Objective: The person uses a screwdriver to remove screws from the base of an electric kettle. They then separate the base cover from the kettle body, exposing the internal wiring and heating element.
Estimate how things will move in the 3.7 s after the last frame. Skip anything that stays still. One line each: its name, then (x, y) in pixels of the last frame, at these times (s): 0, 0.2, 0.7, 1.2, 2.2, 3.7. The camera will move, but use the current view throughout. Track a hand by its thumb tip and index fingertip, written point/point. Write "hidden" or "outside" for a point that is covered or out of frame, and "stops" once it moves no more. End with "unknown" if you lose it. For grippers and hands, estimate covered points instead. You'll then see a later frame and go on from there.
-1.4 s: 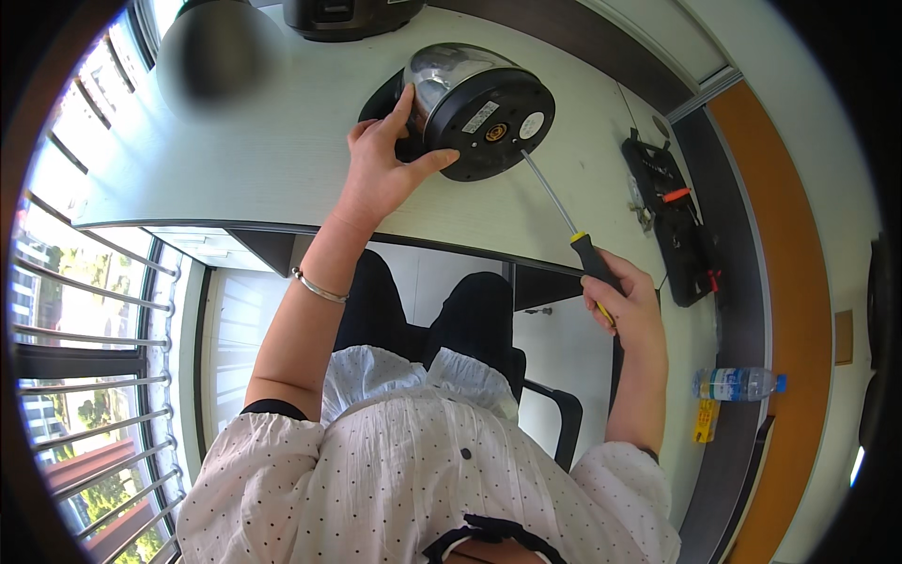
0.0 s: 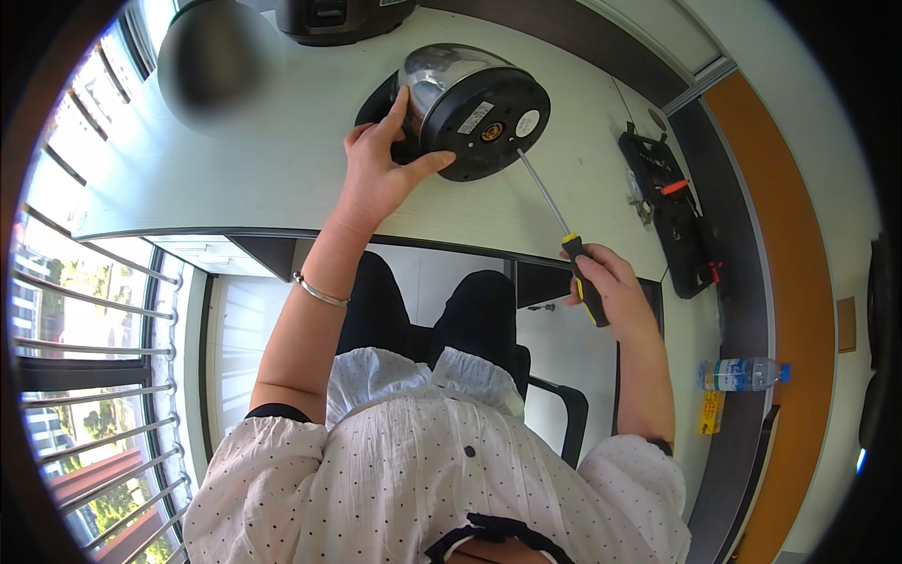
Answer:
right hand: (578, 258)/(566, 258) (568, 263)/(560, 260) (563, 274)/(561, 258) (562, 261)/(575, 232) (554, 252)/(554, 246) (557, 248)/(556, 231)

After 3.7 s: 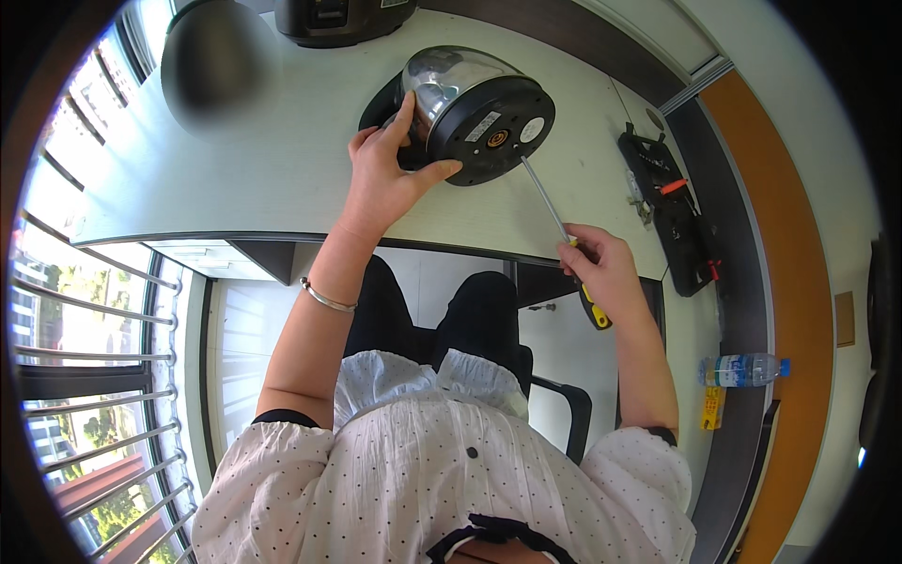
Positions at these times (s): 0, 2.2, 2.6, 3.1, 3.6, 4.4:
black and yellow screwdriver: (571, 243) (552, 279) (588, 268) (585, 266) (569, 288) (503, 275)
small metal screw: hidden (537, 191) (545, 170) (552, 150) (573, 165) (573, 165)
right hand: (560, 249)/(558, 232) (542, 284)/(540, 276) (581, 268)/(580, 259) (578, 265)/(575, 257) (556, 298)/(553, 281) (498, 307)/(505, 267)

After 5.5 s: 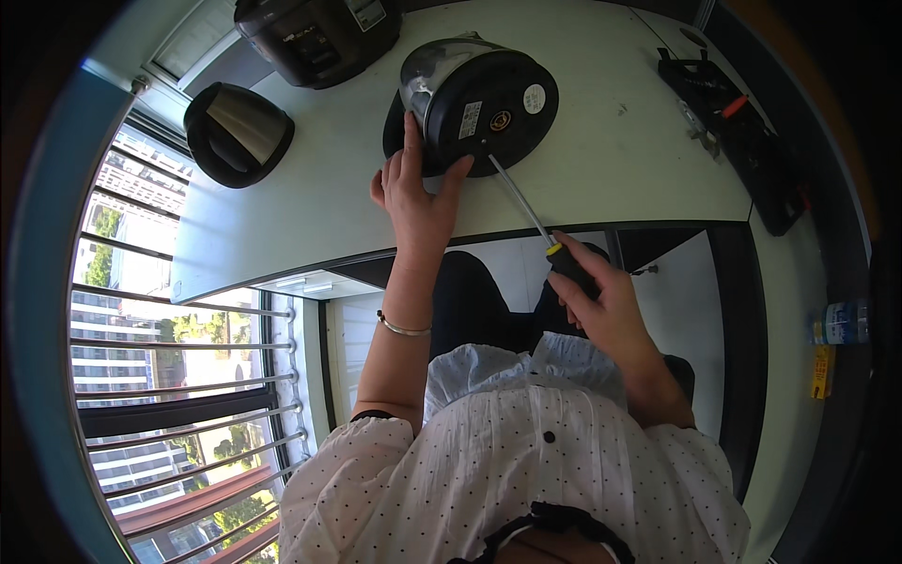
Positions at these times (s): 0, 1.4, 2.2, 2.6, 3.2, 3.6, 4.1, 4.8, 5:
black and yellow screwdriver: (554, 250) (556, 244) (552, 244) (555, 241) (546, 231) (545, 229) (540, 228) (536, 239) (535, 240)
left hand: (468, 165)/(408, 118) (465, 165)/(411, 115) (461, 163)/(412, 115) (463, 165)/(414, 116) (462, 165)/(414, 115) (463, 165)/(413, 117) (485, 174)/(468, 181) (495, 159)/(507, 186) (492, 160)/(505, 186)
right hand: (552, 281)/(556, 238) (561, 278)/(571, 234) (545, 278)/(557, 228) (568, 254)/(541, 226) (559, 279)/(552, 224) (565, 278)/(554, 223) (561, 275)/(549, 218) (544, 288)/(556, 212) (573, 299)/(541, 235)

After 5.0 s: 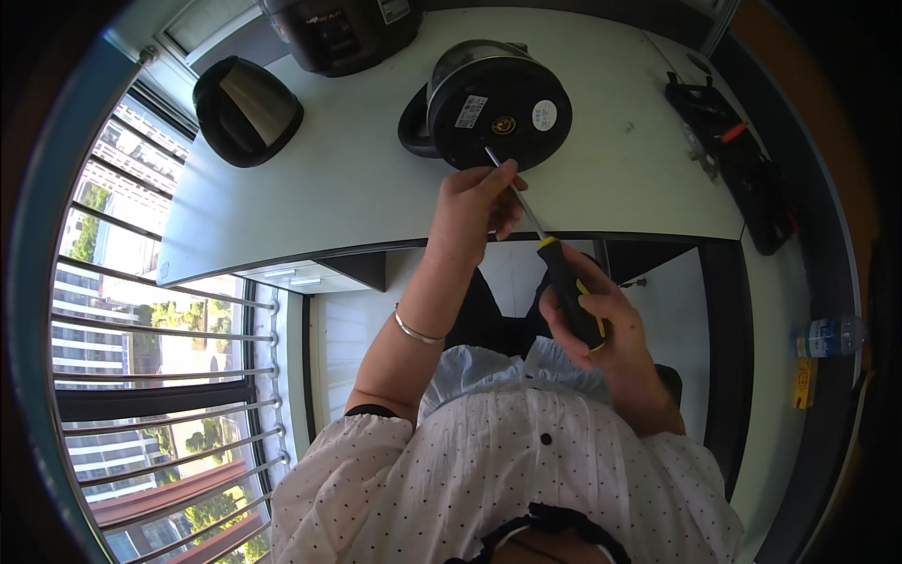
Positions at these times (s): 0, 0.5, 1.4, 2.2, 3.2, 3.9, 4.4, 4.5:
left hand: (511, 162)/(519, 188) (465, 156)/(413, 117) (474, 160)/(423, 107) (473, 159)/(427, 107) stops
right hand: (582, 300)/(552, 238) (557, 310)/(563, 249) (551, 304)/(558, 248) (554, 300)/(552, 267) (546, 287)/(563, 245) (540, 284)/(551, 266) (551, 267)/(544, 265) (542, 274)/(546, 265)

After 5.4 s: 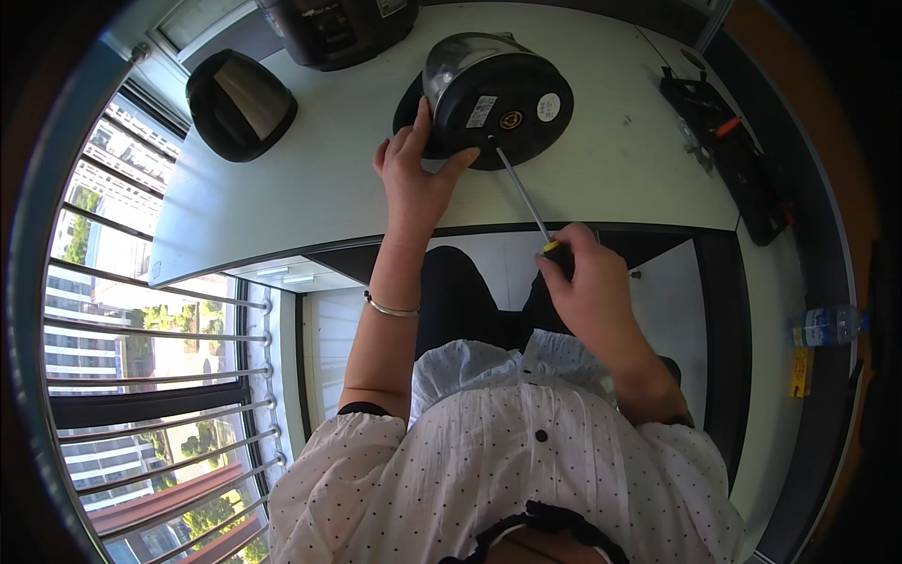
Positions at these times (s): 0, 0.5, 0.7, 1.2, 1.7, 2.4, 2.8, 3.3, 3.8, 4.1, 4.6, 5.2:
left hand: (475, 155)/(429, 103) (476, 157)/(427, 105) (466, 151)/(421, 108) (530, 161)/(531, 185) (522, 152)/(529, 181) (501, 148)/(524, 169) (497, 149)/(506, 171) (495, 147)/(512, 166) (480, 153)/(484, 164) (458, 152)/(403, 110) (472, 155)/(426, 112) (472, 156)/(427, 112)
right hand: (542, 259)/(558, 244) (552, 256)/(567, 237) (552, 253)/(568, 236) (554, 250)/(574, 239) (569, 259)/(578, 228) (562, 309)/(573, 244) (551, 313)/(551, 262) (558, 319)/(543, 244) (550, 321)/(548, 251) (557, 325)/(557, 255) stops

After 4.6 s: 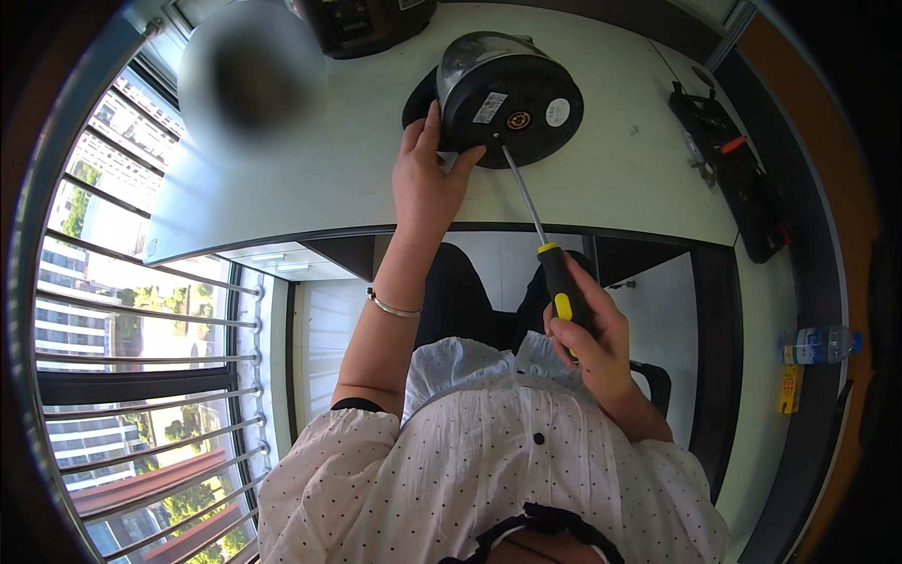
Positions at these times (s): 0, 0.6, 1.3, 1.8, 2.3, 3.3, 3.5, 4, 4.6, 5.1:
black and yellow screwdriver: (548, 251) (545, 251) (554, 242) (550, 240) (541, 242) (531, 246) stops
left hand: (479, 152)/(436, 106) (479, 153)/(437, 107) (472, 148)/(435, 111) (516, 155)/(516, 183) (508, 153)/(520, 176) (500, 148)/(516, 168) stops
right hand: (556, 327)/(562, 257) (552, 325)/(561, 258) (560, 313)/(582, 259) (560, 310)/(578, 261) (560, 332)/(581, 256) (522, 338)/(541, 269) (530, 344)/(522, 277) (515, 333)/(536, 265) (536, 329)/(530, 285) (542, 332)/(533, 273)

